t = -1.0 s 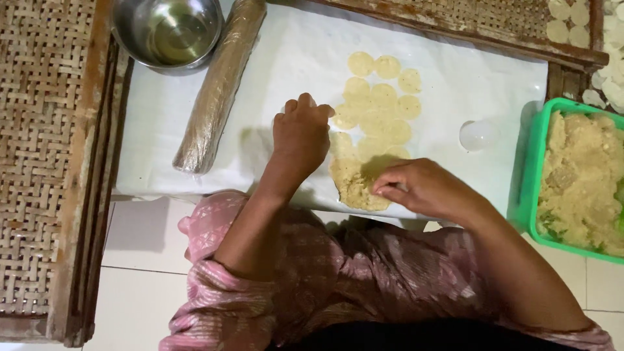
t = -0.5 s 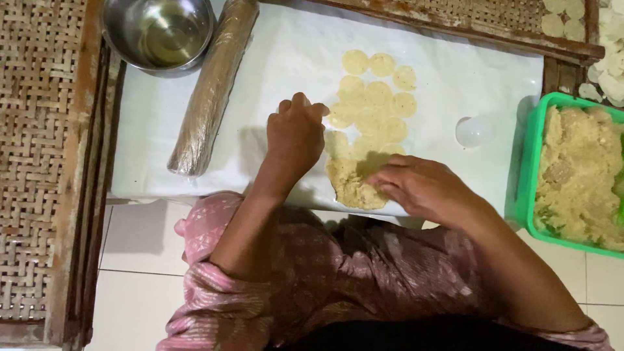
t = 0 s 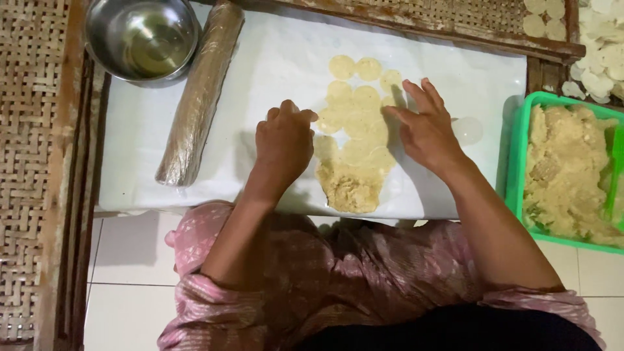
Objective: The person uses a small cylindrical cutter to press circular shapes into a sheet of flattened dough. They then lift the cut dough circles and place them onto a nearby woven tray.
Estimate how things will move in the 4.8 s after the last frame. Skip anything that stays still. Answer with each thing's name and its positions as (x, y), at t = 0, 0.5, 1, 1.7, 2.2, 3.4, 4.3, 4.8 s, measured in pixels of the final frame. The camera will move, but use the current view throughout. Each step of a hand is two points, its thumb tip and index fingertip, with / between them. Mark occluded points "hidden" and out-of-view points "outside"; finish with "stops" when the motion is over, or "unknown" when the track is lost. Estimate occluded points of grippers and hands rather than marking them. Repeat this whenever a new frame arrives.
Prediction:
small dough scrap: (380, 95) (380, 95) (380, 107) (378, 111) (368, 119) (350, 187) (357, 188) hidden
right hand: (404, 127)/(388, 111) (396, 134)/(378, 118) (391, 133)/(377, 116) (381, 125)/(378, 118) (371, 130)/(373, 122) (356, 199)/(357, 190) (369, 192)/(367, 187) (393, 146)/(374, 137)

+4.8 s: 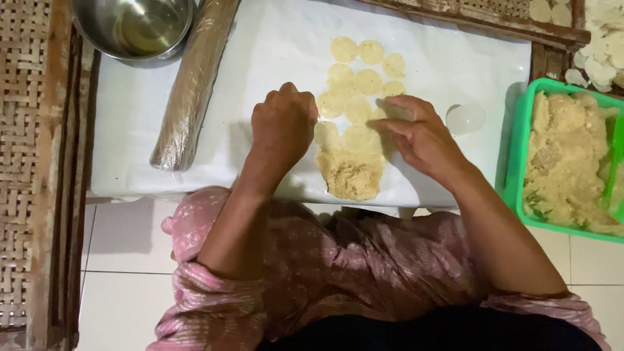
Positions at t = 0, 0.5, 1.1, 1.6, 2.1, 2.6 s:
small dough scrap: (371, 131) (372, 129) (373, 120) (373, 123) (371, 165) (353, 176)
right hand: (394, 135)/(375, 126) (377, 130)/(364, 130) (388, 127)/(380, 120) (378, 130)/(377, 128) (379, 164)/(378, 152) (367, 180)/(358, 175)

